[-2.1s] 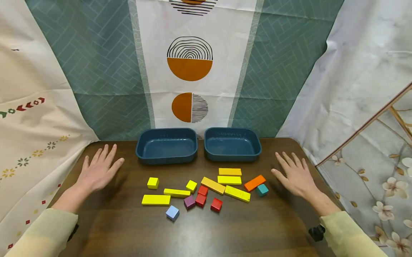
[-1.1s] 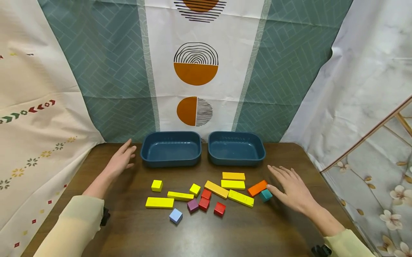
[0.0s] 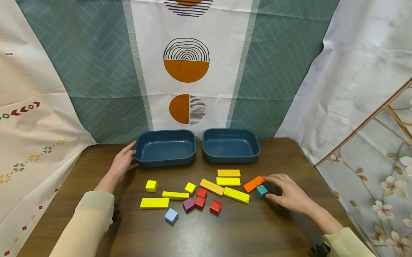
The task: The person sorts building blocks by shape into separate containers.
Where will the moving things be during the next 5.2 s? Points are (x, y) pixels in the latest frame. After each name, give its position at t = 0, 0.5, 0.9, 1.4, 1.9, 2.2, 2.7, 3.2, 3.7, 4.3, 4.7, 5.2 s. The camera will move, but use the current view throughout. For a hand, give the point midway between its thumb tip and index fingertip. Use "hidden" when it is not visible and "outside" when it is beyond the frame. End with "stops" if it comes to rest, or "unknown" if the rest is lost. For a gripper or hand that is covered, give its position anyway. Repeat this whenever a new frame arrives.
teal cube: (261, 191) (261, 191) (261, 191) (262, 191) (262, 192) (263, 186) (245, 164) (219, 150) (202, 145) (188, 142) (181, 156) (181, 156)
right hand: (263, 187) (262, 189) (261, 191) (262, 191) (262, 192) (263, 187) (245, 166) (218, 151) (201, 146) (187, 143) (188, 137) (201, 139)

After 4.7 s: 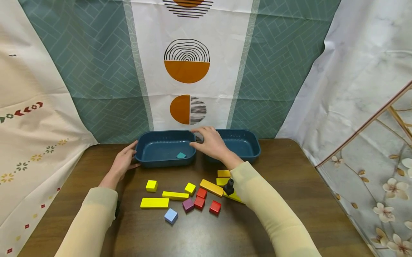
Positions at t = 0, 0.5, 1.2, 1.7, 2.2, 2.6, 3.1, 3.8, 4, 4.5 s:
right hand: (189, 138) (201, 139) (217, 161) (222, 181) (222, 196) (219, 205) (217, 210) stops

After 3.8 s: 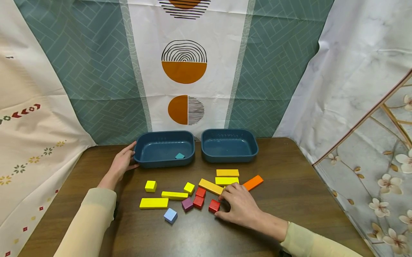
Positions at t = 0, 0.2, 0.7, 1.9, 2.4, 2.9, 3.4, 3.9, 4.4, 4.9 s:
red cube: (214, 206) (214, 206) (214, 206) (218, 185) (215, 165) (211, 154) (204, 147) (196, 142) (191, 141) (187, 140)
right hand: (216, 209) (216, 210) (216, 210) (220, 187) (218, 167) (213, 156) (206, 149) (198, 144) (192, 141) (189, 141)

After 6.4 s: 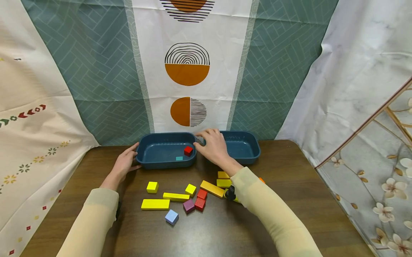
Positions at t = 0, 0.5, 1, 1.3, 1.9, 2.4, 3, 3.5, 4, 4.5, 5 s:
right hand: (193, 139) (197, 143) (199, 150) (198, 157) (204, 165) (203, 179) (202, 192) (202, 192) (201, 193) (202, 194) (202, 189)

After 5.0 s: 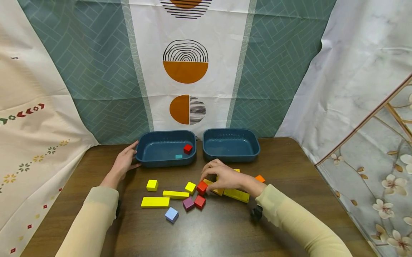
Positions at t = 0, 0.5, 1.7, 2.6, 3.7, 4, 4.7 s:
red cube: (202, 188) (201, 176) (195, 148) (189, 146) (182, 153) stops
right hand: (201, 187) (201, 176) (194, 147) (188, 147) (192, 155) (191, 163) (194, 176)

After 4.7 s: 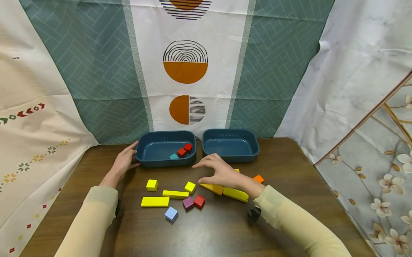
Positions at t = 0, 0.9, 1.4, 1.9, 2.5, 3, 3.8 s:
red cube: (199, 201) (199, 201) (199, 201) (199, 201) (199, 201) (200, 200) (198, 193)
right hand: (193, 176) (198, 185) (199, 196) (199, 199) (198, 199) (198, 199) (198, 192)

